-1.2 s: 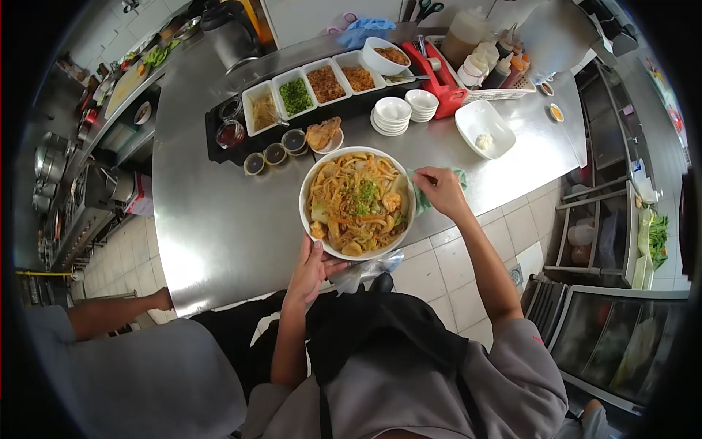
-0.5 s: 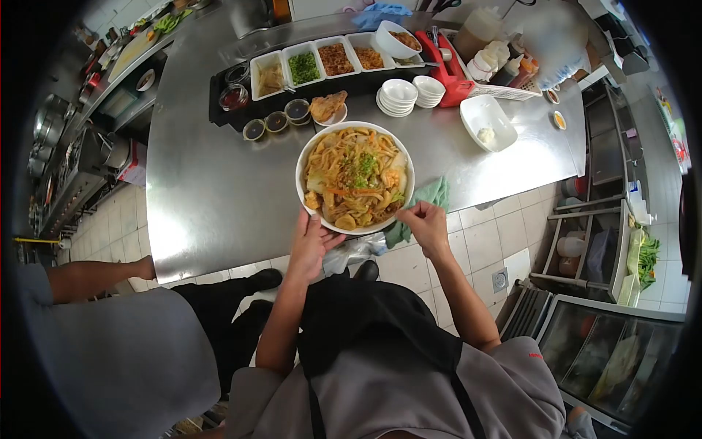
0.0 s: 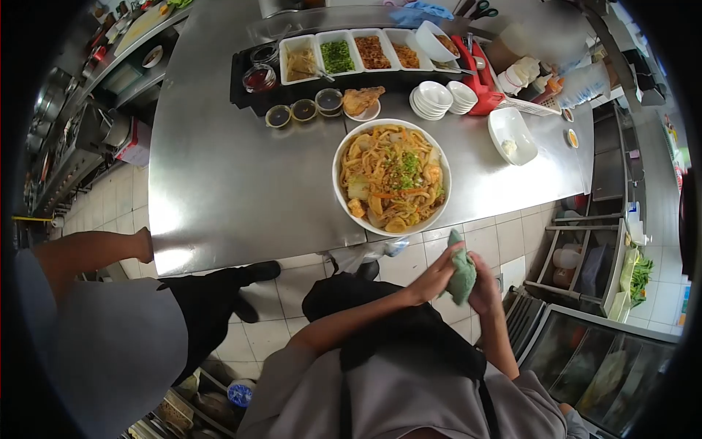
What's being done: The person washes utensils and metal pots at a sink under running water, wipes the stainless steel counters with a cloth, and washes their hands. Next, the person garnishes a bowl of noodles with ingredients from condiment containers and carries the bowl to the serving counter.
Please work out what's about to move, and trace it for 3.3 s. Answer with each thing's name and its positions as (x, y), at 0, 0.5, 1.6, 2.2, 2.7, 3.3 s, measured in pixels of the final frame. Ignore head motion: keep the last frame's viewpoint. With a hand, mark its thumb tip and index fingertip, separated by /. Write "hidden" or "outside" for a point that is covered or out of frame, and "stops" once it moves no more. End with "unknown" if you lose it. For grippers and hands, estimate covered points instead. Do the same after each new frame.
large white bowl of noodles: (392, 178) (392, 178) (393, 177) (401, 188) (411, 197) (528, 205)
green cloth: (461, 271) (473, 259) (459, 178) (467, 185) (474, 155) (500, 165)
left hand: (456, 256)/(464, 247) (471, 247)/(471, 236) (337, 183)/(340, 176) (374, 230)/(367, 200) (376, 243)/(376, 208) (516, 229)/(510, 198)
right hand: (476, 259)/(464, 254) (471, 263)/(471, 245) (465, 165)/(461, 158) (470, 179)/(467, 170) (489, 165)/(464, 156) (583, 232)/(560, 215)

